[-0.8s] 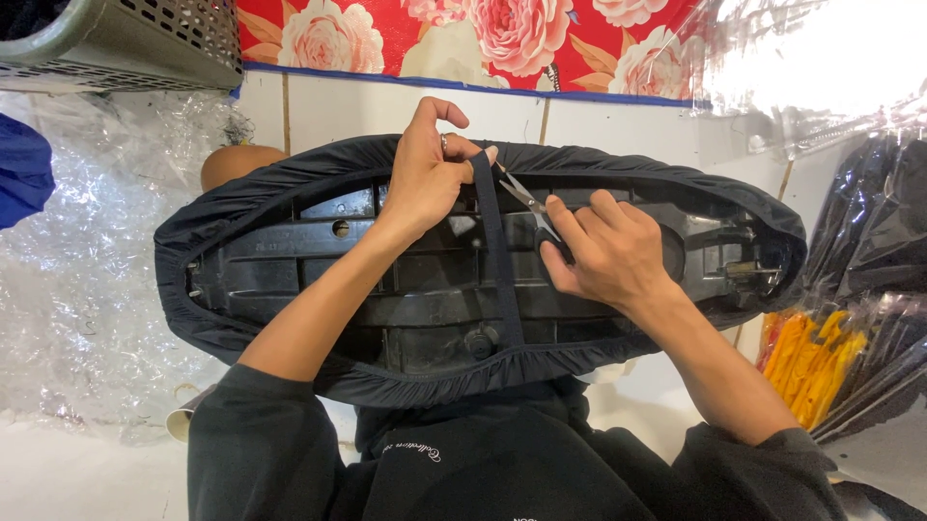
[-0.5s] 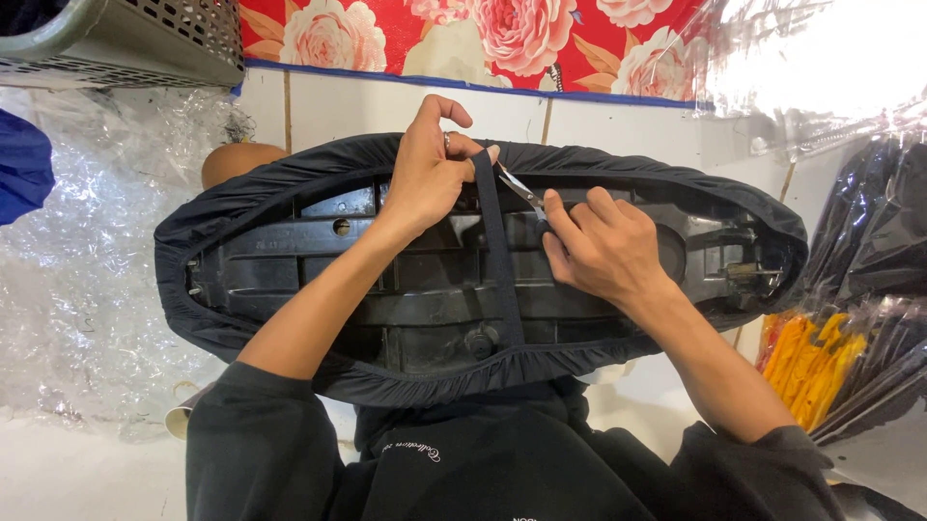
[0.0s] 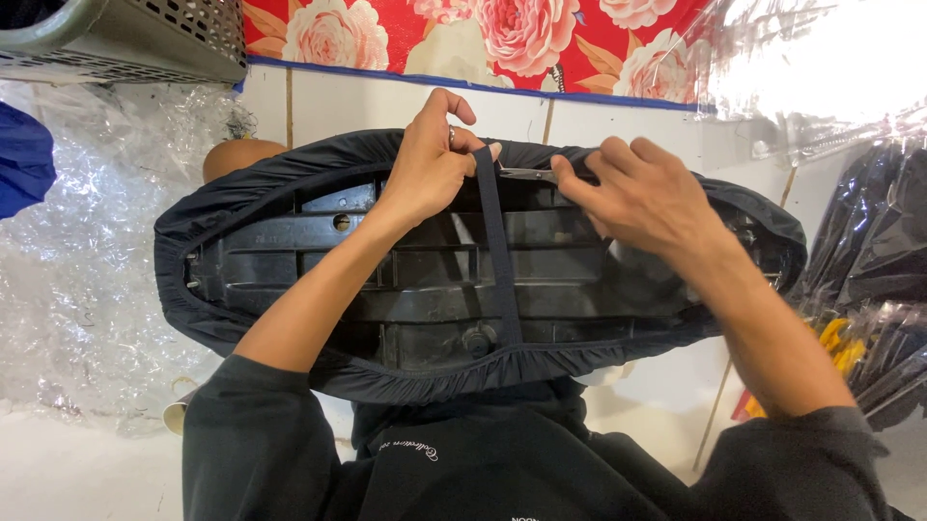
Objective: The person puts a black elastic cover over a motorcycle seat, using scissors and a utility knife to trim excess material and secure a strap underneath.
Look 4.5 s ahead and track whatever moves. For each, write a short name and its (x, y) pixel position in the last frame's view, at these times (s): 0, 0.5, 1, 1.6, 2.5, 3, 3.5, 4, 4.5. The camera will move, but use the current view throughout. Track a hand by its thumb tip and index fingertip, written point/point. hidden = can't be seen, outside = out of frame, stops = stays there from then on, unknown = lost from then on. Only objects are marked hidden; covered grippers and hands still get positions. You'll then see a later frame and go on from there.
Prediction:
black-handled scissors: (553, 175) (549, 165) (547, 175) (547, 174) (553, 189) (549, 190) (541, 185) (595, 135) (600, 140)
left hand: (495, 151)/(467, 130) (492, 147)/(466, 128) (489, 145)/(463, 124) (492, 150)/(466, 126) (490, 150)/(468, 125) (493, 150)/(468, 127) (456, 171)/(470, 128) (448, 167)/(473, 125) (366, 70)/(355, 59)
right hand: (601, 189)/(564, 165) (599, 144)/(558, 156) (609, 155)/(550, 165) (580, 171)/(566, 160) (584, 186)/(555, 179) (571, 200)/(562, 174) (565, 199)/(550, 173) (585, 161)/(591, 139) (586, 162)/(599, 131)

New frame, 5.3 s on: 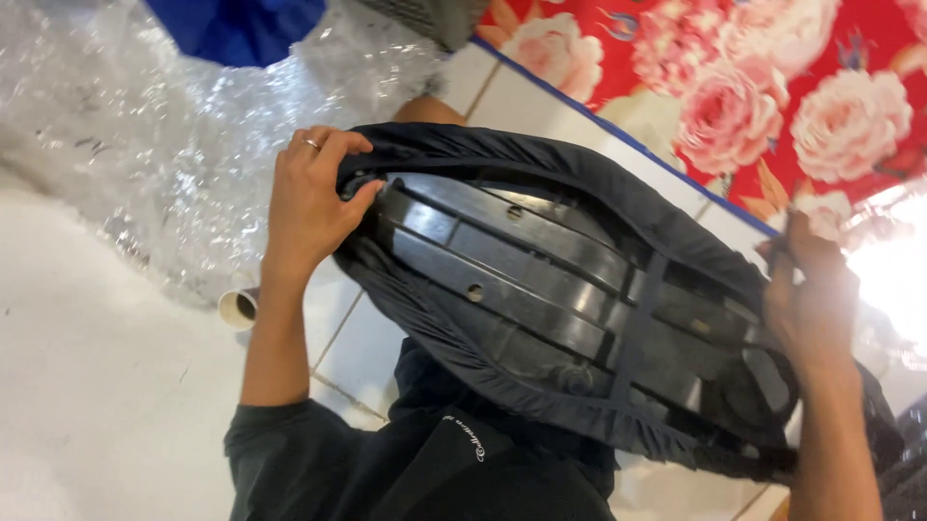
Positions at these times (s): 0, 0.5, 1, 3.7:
motorcycle seat with black elastic cover: (594, 307) (566, 302) (576, 284) (590, 257)
black-handled scissors: (785, 249) (762, 196) (752, 187) hidden
left hand: (379, 181)/(366, 153) (337, 190)/(327, 179) (339, 171)/(330, 165) (330, 169)/(329, 171)
right hand: (783, 251)/(784, 216) (750, 205)/(763, 194) (776, 245)/(780, 243) (693, 420)/(701, 410)

